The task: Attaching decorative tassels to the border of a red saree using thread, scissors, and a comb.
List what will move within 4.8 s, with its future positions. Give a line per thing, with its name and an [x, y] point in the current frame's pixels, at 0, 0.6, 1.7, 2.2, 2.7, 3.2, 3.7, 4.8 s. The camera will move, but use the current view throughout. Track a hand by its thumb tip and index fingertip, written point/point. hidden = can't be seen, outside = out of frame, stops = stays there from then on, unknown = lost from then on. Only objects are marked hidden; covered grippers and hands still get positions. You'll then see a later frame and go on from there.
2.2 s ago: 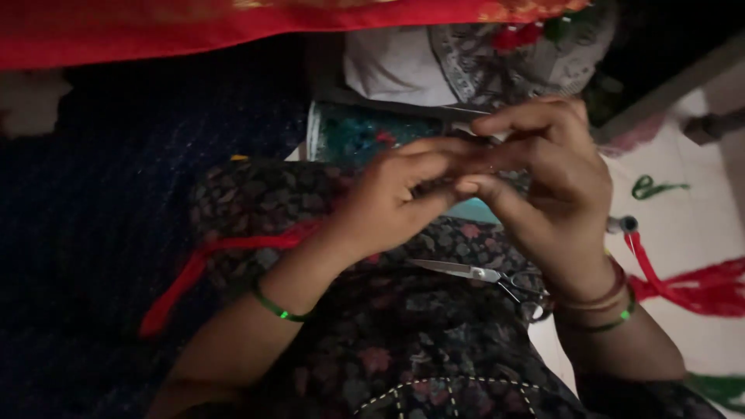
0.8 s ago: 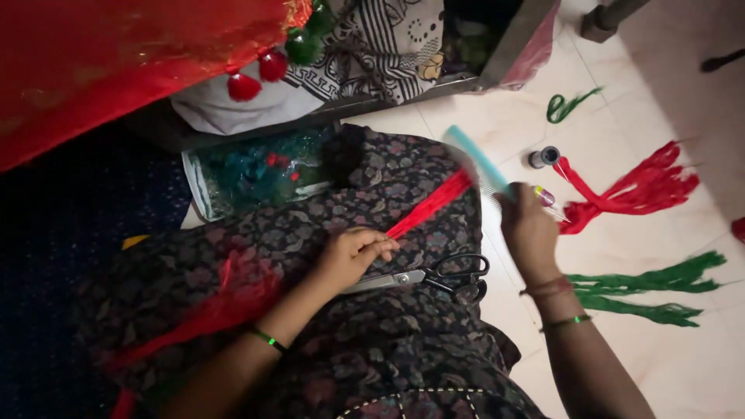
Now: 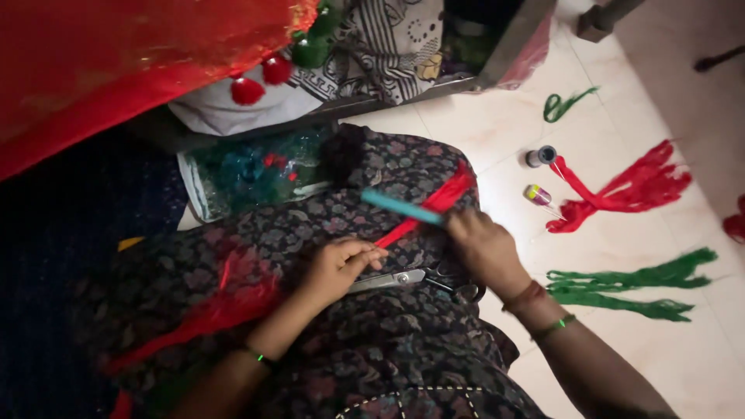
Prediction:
light blue comb: [410, 209] [447, 162] [441, 171] [416, 201] [448, 174] [450, 173] [403, 213] [451, 188]
red silk thread bundle: [428, 207] [414, 214] [407, 225] [410, 231] [405, 229] [404, 229] [399, 236] [397, 233]
left hand: [371, 254]/[382, 253] [376, 258]/[385, 254] [357, 283]/[368, 279] [359, 285]/[367, 278] [355, 290]/[360, 285] [341, 293]/[349, 287] [337, 293]/[346, 286] [333, 292]/[341, 284]
right hand: [470, 225]/[468, 213] [482, 202]/[482, 194] [481, 213]/[483, 210] [472, 234]/[467, 221] [470, 222]/[473, 220] [482, 216]/[484, 214] [465, 236]/[466, 225] [493, 230]/[493, 224]

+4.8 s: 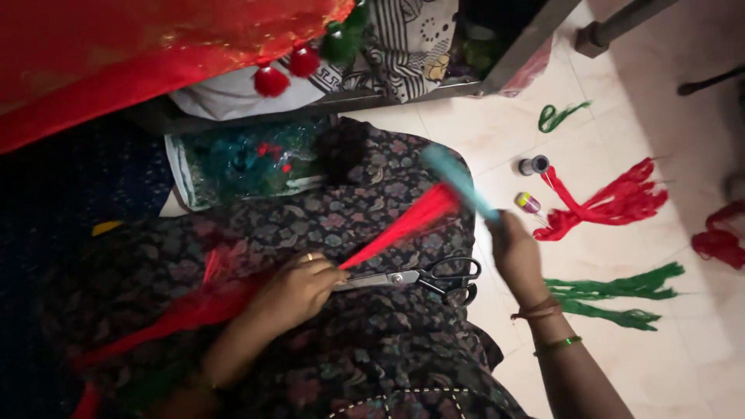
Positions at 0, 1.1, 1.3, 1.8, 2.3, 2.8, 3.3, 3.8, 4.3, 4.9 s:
light blue comb: [461, 185] [418, 296] [406, 293] [406, 293] [443, 264] [489, 175] [454, 193] [476, 180] [465, 220] [450, 207]
red silk thread bundle: [402, 227] [390, 217] [380, 224] [387, 219] [383, 212] [391, 216] [392, 216] [391, 221] [387, 224] [381, 222]
left hand: [333, 283]/[342, 275] [320, 262]/[330, 255] [325, 268]/[336, 260] [324, 274]/[333, 266] [319, 253]/[326, 246] [333, 275]/[340, 270] [340, 278]/[346, 274] [324, 278]/[334, 271] [322, 279]/[329, 274] [322, 281]/[329, 276]
right hand: [495, 230]/[496, 224] [443, 253]/[443, 241] [412, 230]/[405, 219] [472, 190]/[475, 182] [429, 269]/[422, 245] [488, 194]/[490, 175] [467, 194]/[468, 174] [469, 200]/[469, 187] [463, 212]/[457, 197] [455, 210]/[456, 192]

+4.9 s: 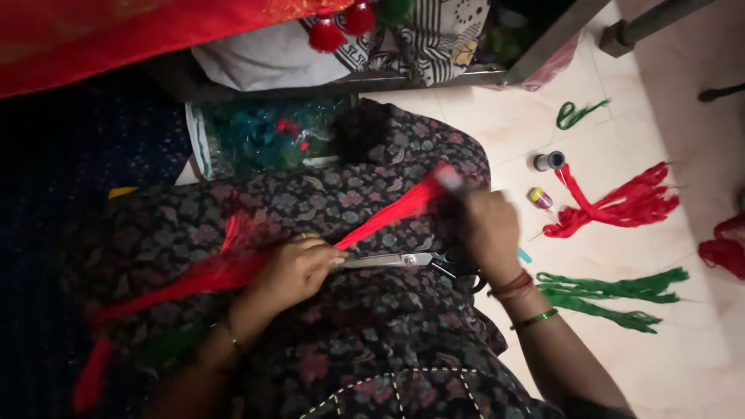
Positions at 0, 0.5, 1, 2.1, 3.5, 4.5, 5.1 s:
light blue comb: [471, 203] [504, 172] [465, 215] [478, 230] [421, 255] stops
red silk thread bundle: [398, 209] [404, 211] [398, 216] [390, 211] [386, 211] [374, 220] [378, 220]
left hand: [333, 261]/[341, 257] [332, 265]/[338, 260] [329, 263]/[336, 259] [317, 264]/[326, 258] [311, 260]/[320, 252] [294, 259]/[301, 254] [296, 255]/[300, 251]
right hand: [473, 206]/[477, 188] [492, 192]/[497, 175] [465, 213]/[464, 200] [468, 219]/[464, 189] [472, 187]/[471, 182] [536, 184]/[541, 180] [513, 188]/[515, 173]

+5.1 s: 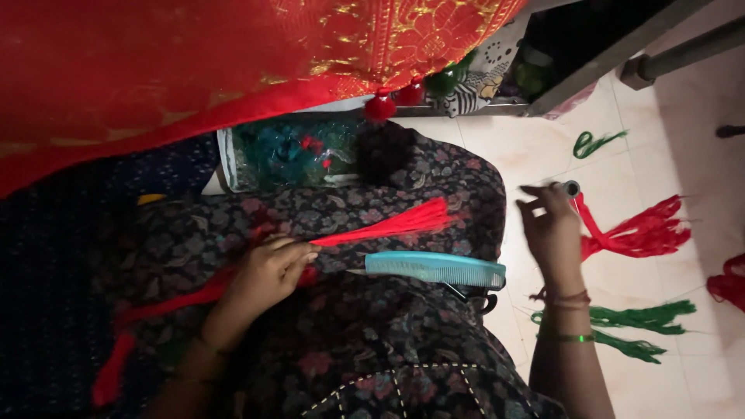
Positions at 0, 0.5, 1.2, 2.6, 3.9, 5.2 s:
red silk thread bundle: [389, 227] [416, 211] [253, 193] [368, 156] hidden hidden
red saree with gold border: [233, 64] [233, 64] [233, 64] outside outside outside
left hand: [308, 255]/[312, 252] [346, 254]/[358, 239] [188, 153]/[213, 142] [345, 133]/[341, 98] [337, 139]/[338, 119] [332, 103]/[363, 129]
right hand: [521, 205]/[525, 190] [361, 262]/[353, 223] [384, 181]/[384, 166] [396, 134]/[388, 119] [404, 128]/[403, 123] [358, 137]/[351, 145]

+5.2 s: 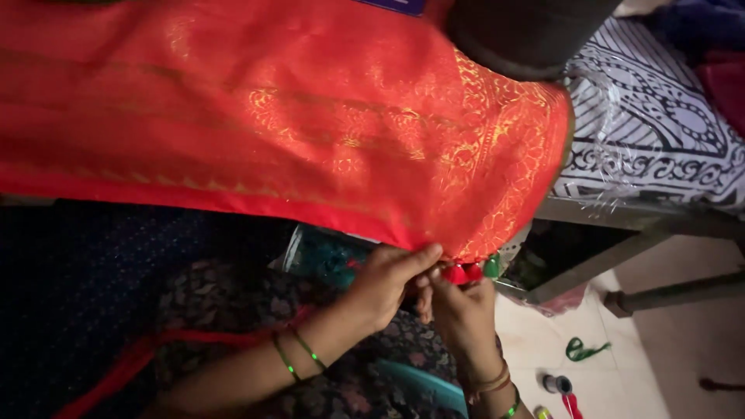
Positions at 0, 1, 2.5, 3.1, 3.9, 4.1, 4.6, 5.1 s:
light blue comb: [424, 385] [424, 385] [424, 385] [424, 385] [418, 371] [444, 340] [518, 280] [502, 290]
red silk thread bundle: hidden [428, 266] [508, 339] [436, 260] [416, 256] [410, 245] [419, 282] [423, 248]
red saree with gold border: [314, 116] [321, 126] [332, 145] [324, 135] [337, 196] [343, 184] [344, 165] [348, 160]
left hand: [433, 247]/[444, 267] [430, 238]/[442, 256] [428, 265]/[439, 253] [423, 259]/[425, 268] [447, 222]/[447, 214] [448, 218]/[445, 224] [442, 221]/[445, 224] [439, 220]/[439, 228]
right hand: [436, 271]/[427, 275] [454, 252]/[459, 254] outside [462, 236]/[435, 235] [439, 385]/[432, 359] [460, 355]/[456, 336] [492, 291]/[473, 264] [483, 287]/[465, 273]

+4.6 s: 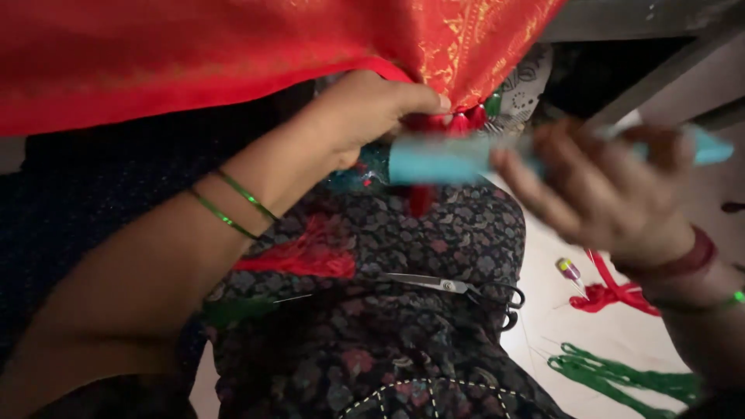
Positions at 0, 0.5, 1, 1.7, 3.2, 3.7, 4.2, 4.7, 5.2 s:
light blue comb: [547, 156] [524, 175] [498, 224] [443, 230] stops
red silk thread bundle: [421, 186] [421, 144] [416, 156] [432, 204] [423, 201] [424, 172] [414, 185] [404, 199] [410, 192]
red saree with gold border: [285, 47] [291, 39] [283, 21] [293, 0] [271, 3] [260, 20] [265, 36] [269, 24] [273, 24]
thin silver thread: hidden hidden hidden hidden [608, 57] [530, 106] [467, 146] [415, 180] [474, 167]
left hand: [439, 102]/[444, 106] [435, 102]/[438, 113] [438, 112]/[445, 121] [448, 156]/[451, 147] [452, 135]/[453, 145] [418, 129]/[424, 140] [433, 150]/[451, 154] [434, 136]/[439, 155] [447, 142]/[445, 158]
right hand: [513, 179]/[484, 150] [501, 176]/[475, 163] [487, 236]/[471, 232] [477, 123]/[467, 108] [624, 124]/[604, 127] [711, 250]/[698, 260] [434, 208]/[418, 163] [487, 227]/[477, 178] [535, 185]/[506, 151]

